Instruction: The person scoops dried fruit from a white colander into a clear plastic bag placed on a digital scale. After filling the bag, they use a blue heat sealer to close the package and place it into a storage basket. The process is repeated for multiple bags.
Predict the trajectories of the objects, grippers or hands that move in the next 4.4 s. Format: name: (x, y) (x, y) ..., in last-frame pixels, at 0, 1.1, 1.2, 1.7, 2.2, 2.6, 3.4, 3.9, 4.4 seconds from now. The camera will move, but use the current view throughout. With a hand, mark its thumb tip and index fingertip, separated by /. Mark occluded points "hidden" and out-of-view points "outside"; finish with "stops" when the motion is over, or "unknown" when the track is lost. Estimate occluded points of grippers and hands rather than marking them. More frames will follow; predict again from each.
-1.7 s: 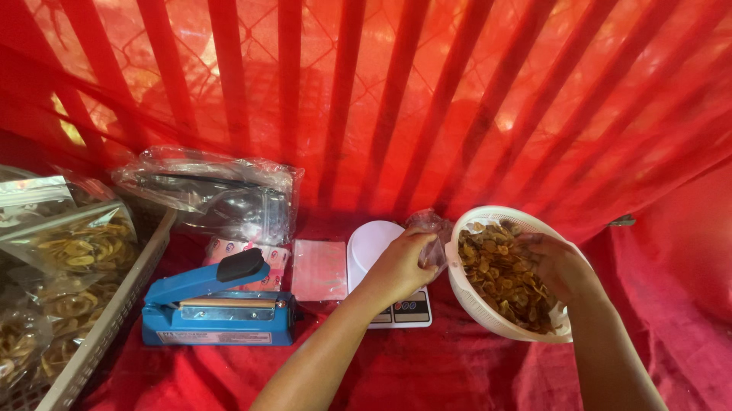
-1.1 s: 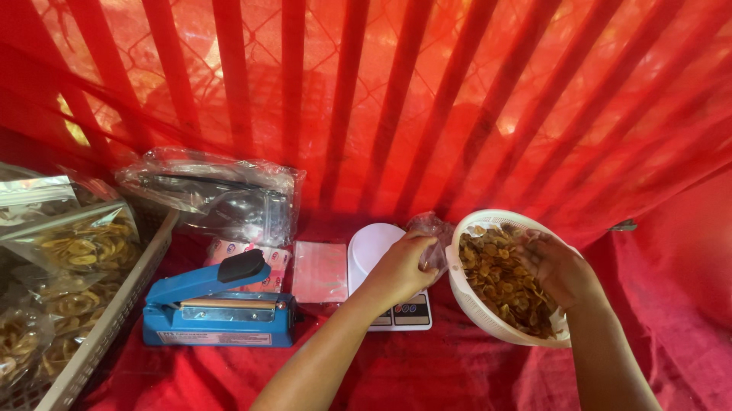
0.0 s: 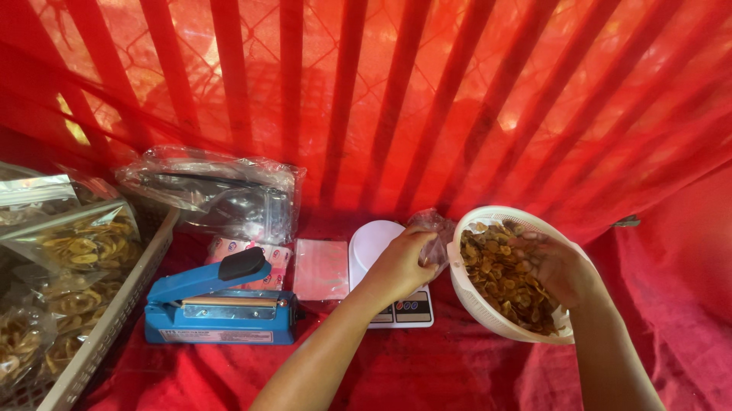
left hand: (434, 266)/(435, 232) (436, 267)/(438, 237) (441, 270)/(441, 239) (442, 272)/(443, 244) (442, 274)/(441, 246) (441, 274)/(445, 244) (433, 267)/(435, 235) (437, 270)/(438, 239) (443, 275)/(442, 250)
right hand: (537, 244)/(530, 237) (510, 262)/(505, 257) (502, 268)/(497, 258) (511, 257)/(506, 250) (504, 243)/(496, 228) (500, 244)/(492, 234) (493, 272)/(481, 253) (487, 257)/(483, 254) (491, 246)/(490, 240)

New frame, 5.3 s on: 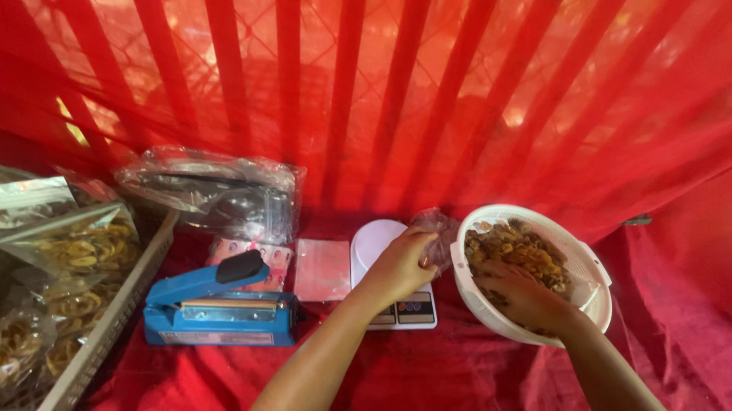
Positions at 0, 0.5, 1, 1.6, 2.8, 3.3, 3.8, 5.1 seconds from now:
loose dried fruit slices: (516, 264) (514, 274) (512, 276) (511, 278) (510, 278) (498, 284) (507, 274) (510, 275)
left hand: (436, 269)/(436, 234) (432, 268)/(435, 235) (436, 271)/(438, 239) (441, 276)/(445, 246) (437, 271)/(440, 241) (444, 278)/(442, 258) (437, 268)/(437, 235) (437, 271)/(442, 241)
right hand: (486, 304)/(466, 283) (531, 275)/(519, 255) (514, 284)/(510, 268) (534, 246)/(525, 241) (530, 250)/(518, 238) (490, 253)/(481, 241) (519, 282)/(513, 269) (526, 275)/(519, 261)

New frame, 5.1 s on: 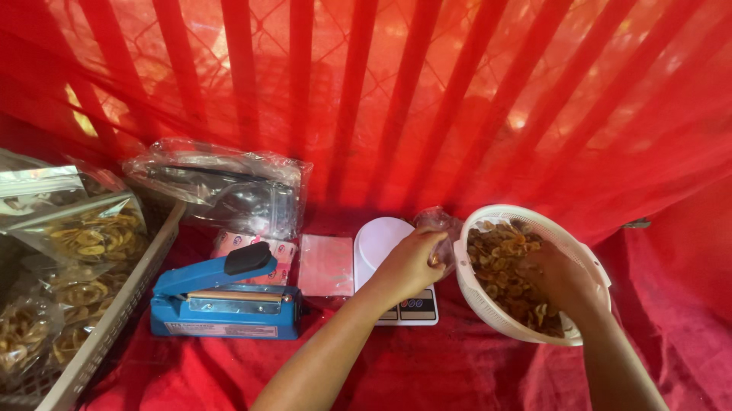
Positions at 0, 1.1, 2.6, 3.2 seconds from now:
loose dried fruit slices: (511, 273) (513, 275) (515, 262) (516, 256)
left hand: (441, 266)/(447, 237) (449, 274)/(452, 249) (443, 270)/(446, 240) (435, 251)/(433, 220)
right hand: (527, 273)/(520, 259) (502, 263)/(495, 255) (507, 284)/(500, 274) (468, 278)/(467, 272)

